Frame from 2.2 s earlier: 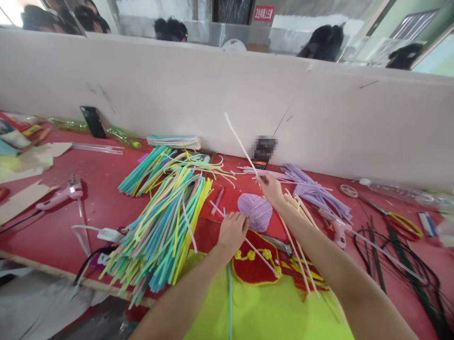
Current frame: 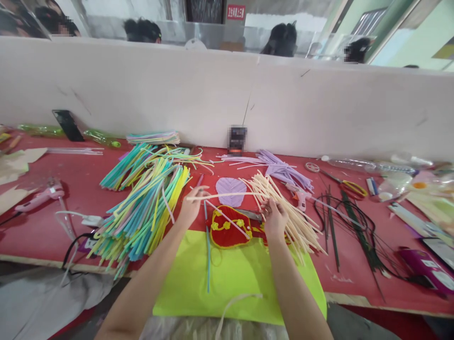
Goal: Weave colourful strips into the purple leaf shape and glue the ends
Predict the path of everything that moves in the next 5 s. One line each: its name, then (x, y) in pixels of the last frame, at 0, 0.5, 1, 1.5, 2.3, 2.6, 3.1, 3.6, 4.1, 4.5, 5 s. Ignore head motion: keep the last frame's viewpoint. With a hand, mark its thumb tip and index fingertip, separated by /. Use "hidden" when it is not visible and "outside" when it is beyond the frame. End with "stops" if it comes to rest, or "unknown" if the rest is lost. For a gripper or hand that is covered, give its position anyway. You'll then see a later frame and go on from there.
single peach pipe cleaner: (226, 195) (218, 199) (214, 200) (216, 200) (216, 202) (216, 197) (217, 200) (216, 199) (212, 195) (219, 201) (254, 190)
left hand: (205, 193)/(210, 190) (231, 203)/(234, 200) (230, 205)/(229, 203) (230, 205)/(229, 204) (229, 203)/(228, 202) (219, 195)/(221, 197) (228, 201)/(231, 203) (223, 198)/(228, 200) (215, 194)/(220, 196) (222, 198)/(224, 203) (208, 218)/(206, 220)
right hand: (272, 199)/(269, 204) (253, 203)/(251, 206) (244, 208)/(241, 211) (246, 209)/(242, 212) (250, 206)/(250, 209) (256, 203)/(255, 206) (258, 200)/(255, 200) (260, 200)/(255, 201) (254, 202)/(252, 200) (231, 218)/(227, 214) (255, 201)/(254, 205)

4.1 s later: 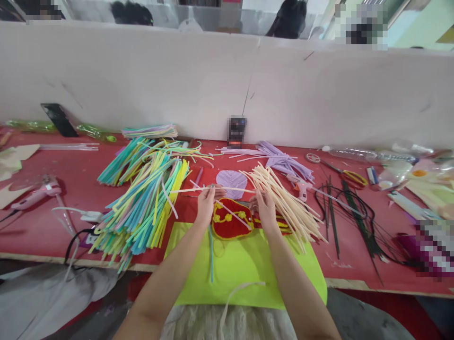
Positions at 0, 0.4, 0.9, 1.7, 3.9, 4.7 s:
single peach pipe cleaner: (213, 188) (220, 193) (255, 181) (245, 191) stops
blue pipe cleaner: (211, 235) (211, 235) (211, 235) (212, 212) hidden hidden
left hand: (216, 186)/(221, 189) (223, 190)/(225, 195) (209, 211)/(207, 213) (217, 184)/(208, 188) (165, 182)/(167, 181) (217, 208)/(213, 211)
right hand: (255, 193)/(253, 191) (232, 209)/(229, 206) (256, 192)/(256, 196) (246, 197)/(246, 200) (249, 197)/(248, 200) (252, 200)/(251, 203)

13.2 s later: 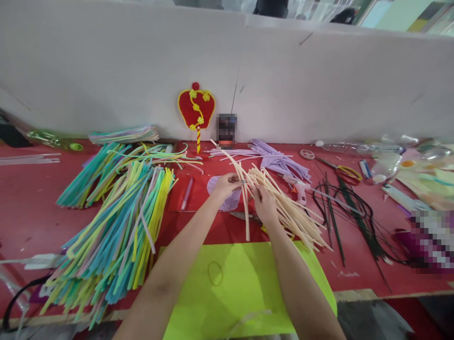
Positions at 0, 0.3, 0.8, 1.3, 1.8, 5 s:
left hand: (247, 183)/(243, 179) (248, 185)/(244, 181) (229, 168)/(224, 165) (229, 167)/(227, 167) (218, 163)/(217, 164) (256, 210)/(265, 201)
right hand: (255, 189)/(251, 192) (252, 190)/(248, 191) (249, 191)/(244, 190) (247, 192)/(242, 192) (247, 193)/(243, 198) (273, 202)/(277, 196)

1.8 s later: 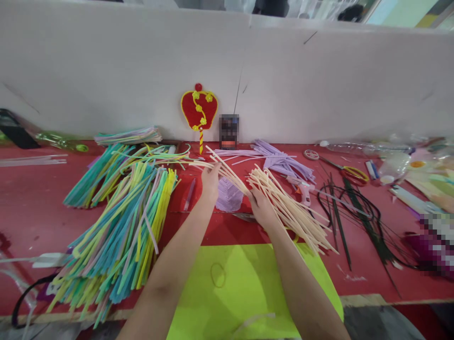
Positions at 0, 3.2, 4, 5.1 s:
bundle of peach pipe cleaners: (289, 209) (284, 204) (266, 196) (240, 248)
left hand: (221, 164)/(219, 165) (259, 212)/(268, 202) (262, 181)/(263, 177) (191, 223)/(173, 205)
right hand: (250, 194)/(246, 199) (277, 203)/(280, 197) (270, 201)/(266, 191) (233, 241)/(224, 220)

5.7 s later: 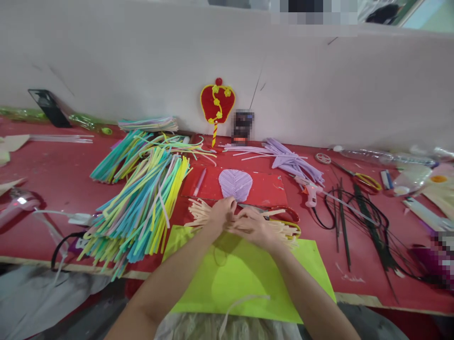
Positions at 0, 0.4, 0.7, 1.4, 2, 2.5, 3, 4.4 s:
yellow-handled scissors: (265, 211) (265, 211) (265, 211) (265, 211) (263, 213) (283, 192) (281, 192) (281, 200)
left hand: (234, 204)/(235, 210) (233, 202)/(233, 207) (233, 203)/(233, 207) (235, 204)/(234, 208) (242, 212)/(240, 216) (243, 212)/(239, 216) (240, 214)/(237, 218) (234, 200)/(236, 199)
right hand: (231, 231)/(231, 231) (221, 247)/(220, 245) (222, 247)/(221, 249) unknown

